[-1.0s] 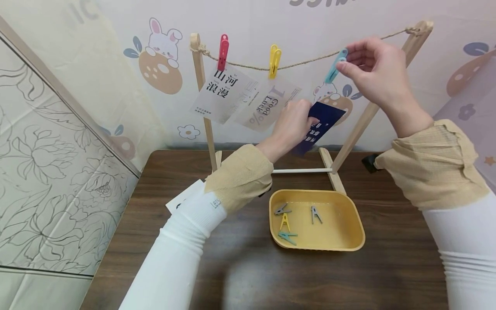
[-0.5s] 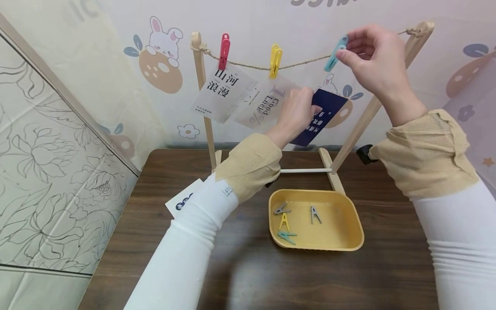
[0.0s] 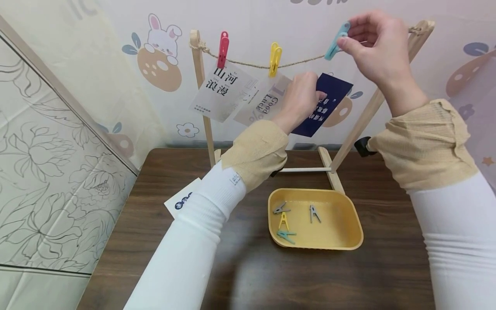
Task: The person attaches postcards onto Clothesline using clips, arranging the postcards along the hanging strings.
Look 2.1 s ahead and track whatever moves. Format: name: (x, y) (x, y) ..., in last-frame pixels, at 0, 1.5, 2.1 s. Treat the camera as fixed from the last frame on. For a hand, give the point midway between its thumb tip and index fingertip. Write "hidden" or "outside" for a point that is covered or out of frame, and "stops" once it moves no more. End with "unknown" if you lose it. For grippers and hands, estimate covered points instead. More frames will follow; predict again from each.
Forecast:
dark blue postcard: (322, 104) (323, 94) (322, 93)
left hand: (331, 92) (334, 78) (333, 78)

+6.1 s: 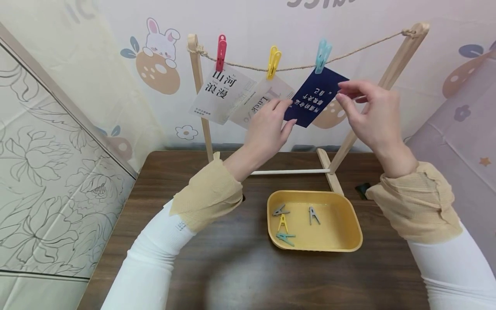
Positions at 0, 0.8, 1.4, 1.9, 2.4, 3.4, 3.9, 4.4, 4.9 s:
left hand: (302, 110) (247, 148) (229, 167) (213, 180) (196, 188) (195, 199) (194, 201) (191, 201) (189, 206)
right hand: (347, 89) (327, 154) (310, 198) (305, 220) (303, 231) (302, 238) stops

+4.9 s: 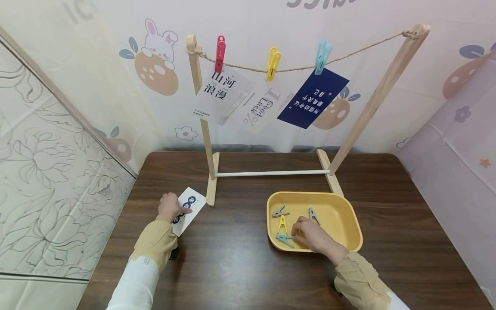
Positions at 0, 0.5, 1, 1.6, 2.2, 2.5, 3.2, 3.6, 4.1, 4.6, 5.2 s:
white postcard with blue circles: (185, 208) (182, 213) (181, 215) (184, 219) (186, 224) (191, 224) (203, 225) (212, 225) (228, 225) (249, 220) (271, 211)
light blue clothespin: (285, 239) (289, 239) (292, 238) (292, 237) (292, 237) (292, 237) (300, 229) (307, 224) (316, 221) (327, 216) (338, 196)
left hand: (188, 207) (183, 209) (180, 211) (181, 215) (184, 218) (189, 219) (200, 221) (208, 222) (225, 221) (247, 218) (269, 207)
right hand: (301, 238) (304, 237) (307, 235) (308, 240) (308, 240) (308, 239) (313, 231) (320, 225) (332, 222) (344, 214) (356, 193)

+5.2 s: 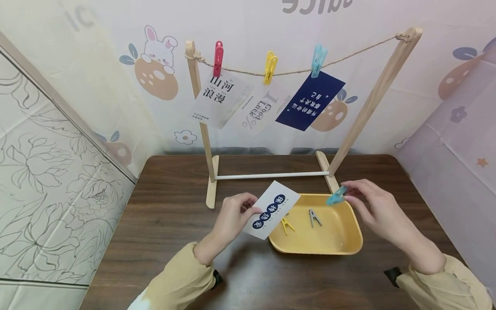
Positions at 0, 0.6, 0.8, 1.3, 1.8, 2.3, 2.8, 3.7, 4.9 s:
white postcard with blue circles: (270, 211) (284, 198) (288, 194) (299, 186) (315, 171) (325, 157) (329, 145) (339, 118) (360, 101)
light blue clothespin: (336, 196) (342, 173) (342, 166) (349, 148) (358, 123) (362, 104) (365, 88) (374, 59) (384, 36)
left hand: (268, 208) (284, 196) (288, 192) (299, 182) (315, 167) (326, 154) (329, 140) (340, 114) (358, 96)
right hand: (353, 193) (357, 167) (358, 160) (365, 141) (375, 117) (381, 94) (386, 77) (397, 47) (408, 18)

